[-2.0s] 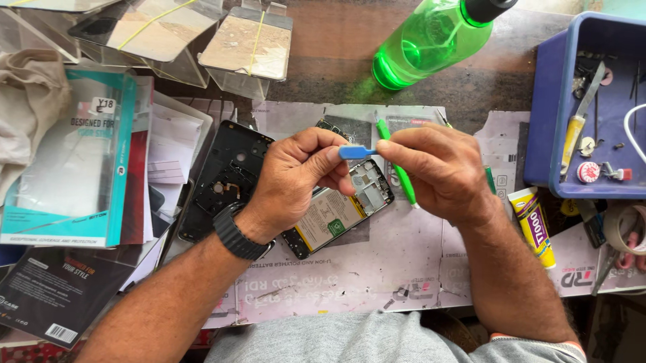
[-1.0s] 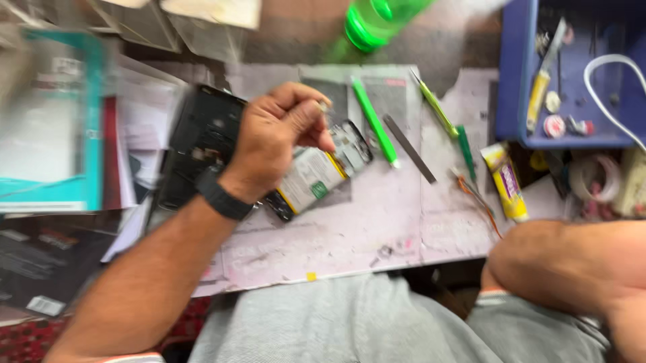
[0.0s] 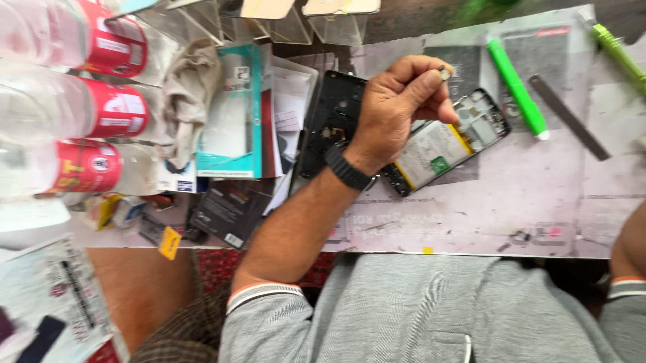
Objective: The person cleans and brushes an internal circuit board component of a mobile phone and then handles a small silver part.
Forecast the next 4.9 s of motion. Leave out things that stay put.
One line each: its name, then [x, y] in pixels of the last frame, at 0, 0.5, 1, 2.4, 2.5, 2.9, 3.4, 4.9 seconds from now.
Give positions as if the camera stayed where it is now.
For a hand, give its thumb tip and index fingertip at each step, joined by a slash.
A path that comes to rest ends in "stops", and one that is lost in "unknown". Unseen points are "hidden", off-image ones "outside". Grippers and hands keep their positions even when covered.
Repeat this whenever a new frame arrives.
small silver phone component: [445, 73] [459, 72] [435, 77] hidden hidden hidden [440, 75] [439, 74]
left hand: [431, 75]/[445, 71] [445, 76]/[459, 72] [425, 76]/[436, 76] stops
right hand: [532, 123]/[530, 102] [506, 123]/[502, 102] [580, 101]/[576, 78] [494, 60]/[474, 35] [496, 64]/[473, 40] [491, 66]/[472, 43] [495, 64]/[476, 43] [491, 63]/[482, 38]

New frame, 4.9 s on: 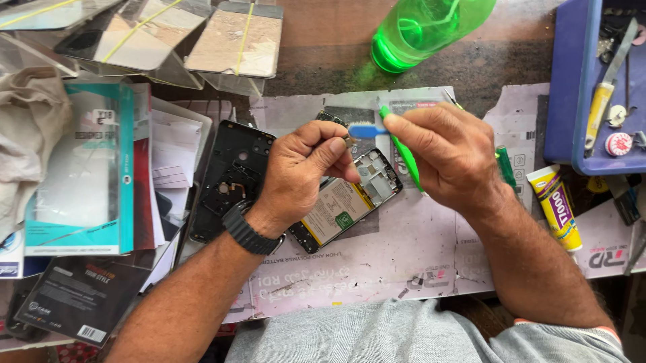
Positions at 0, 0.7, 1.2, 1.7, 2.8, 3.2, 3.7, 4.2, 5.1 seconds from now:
blue toothbrush: [370, 131] [366, 134] [366, 134] [361, 140] [365, 143] [373, 132] [372, 133] [370, 135] [364, 141]

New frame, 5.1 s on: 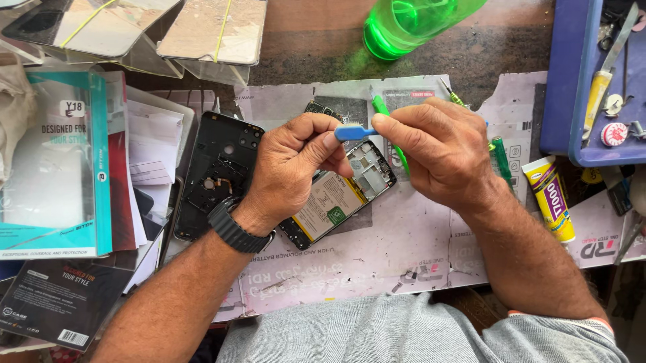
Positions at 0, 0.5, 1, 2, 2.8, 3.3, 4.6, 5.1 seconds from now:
blue toothbrush: [358, 132] [355, 137] [367, 209] [406, 175] [365, 141] [382, 168] [371, 137] [361, 146]
small silver phone component: hidden hidden [352, 147] [357, 158] [358, 158] [359, 158] [343, 144] hidden
left hand: [335, 135]/[347, 135] [334, 135]/[345, 135] [342, 149]/[352, 147] [349, 165]/[353, 156] [341, 149]/[344, 149] [350, 162]/[354, 158] [332, 141]/[342, 148] [332, 138]/[342, 146]
right hand: [394, 135]/[374, 118] [396, 135]/[374, 122] [353, 176]/[364, 151] [360, 167]/[367, 152] [384, 144]/[379, 118] [374, 166]/[371, 147] [393, 136]/[394, 122] [394, 135]/[389, 122]

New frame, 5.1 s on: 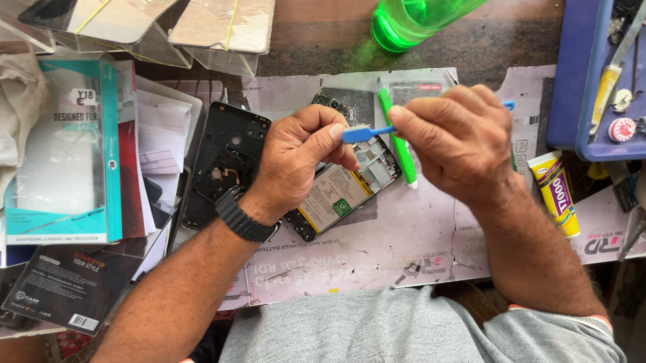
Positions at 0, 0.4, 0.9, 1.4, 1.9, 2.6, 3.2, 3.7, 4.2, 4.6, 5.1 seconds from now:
blue toothbrush: [366, 133] [364, 143] [369, 132] [364, 140] [363, 143] [363, 148] [373, 128] [371, 133] [373, 133] [364, 144] [365, 142]
right hand: [398, 122]/[395, 109] [396, 125]/[389, 120] [402, 121]/[399, 107] [398, 122]/[391, 113] [396, 124]/[389, 118] [396, 126]/[388, 118] [400, 120]/[394, 111] [400, 123]/[393, 114] [405, 123]/[397, 114] [399, 127]/[391, 121] [397, 126]/[392, 117]

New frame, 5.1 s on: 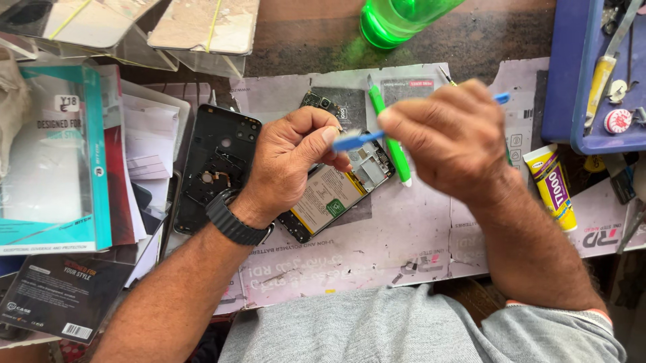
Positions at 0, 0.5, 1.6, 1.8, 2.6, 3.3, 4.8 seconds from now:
blue toothbrush: [357, 140] [365, 133] [399, 189] [380, 203] [376, 167] [376, 111] [362, 128]
small silver phone component: hidden hidden [360, 147] [357, 146] [348, 141] [342, 130] hidden
left hand: [331, 128]/[340, 135] [331, 129]/[341, 137] [351, 152]/[356, 147] [353, 156]/[356, 147] [344, 146]/[350, 143] [338, 136]/[345, 132] [343, 138]/[348, 133]
right hand: [390, 123]/[384, 115] [390, 119]/[387, 108] [361, 159]/[369, 142] [361, 157]/[367, 143] [361, 154]/[381, 114] [389, 127]/[399, 100] [389, 124]/[384, 110]

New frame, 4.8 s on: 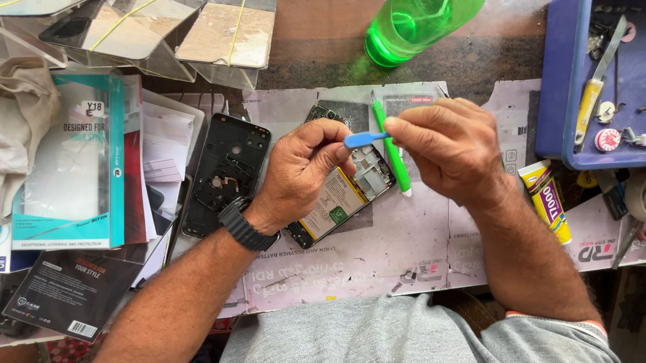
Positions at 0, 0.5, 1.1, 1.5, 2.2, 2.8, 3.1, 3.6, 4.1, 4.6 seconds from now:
blue toothbrush: [366, 138] [368, 136] [366, 144] [369, 142] [367, 141] [370, 138] [363, 146] [368, 144] [382, 147] [410, 91]
small silver phone component: hidden hidden hidden hidden hidden hidden hidden hidden [341, 184] [348, 115]
left hand: [348, 148]/[353, 143] [350, 150]/[354, 146] [351, 153]/[356, 151] [350, 151]/[356, 149] [349, 152]/[356, 150] [349, 153]/[356, 151] [348, 154]/[355, 152] [350, 154]/[356, 152] [339, 185]/[345, 182] [344, 123]/[348, 119]
right hand: [393, 135]/[387, 121] [392, 136]/[389, 124] [393, 137]/[387, 128] [397, 132]/[393, 124] [392, 135]/[386, 128] [393, 134]/[387, 126] [389, 140]/[385, 132] [390, 139]/[385, 131] [394, 153]/[398, 145] [402, 106]/[411, 92]

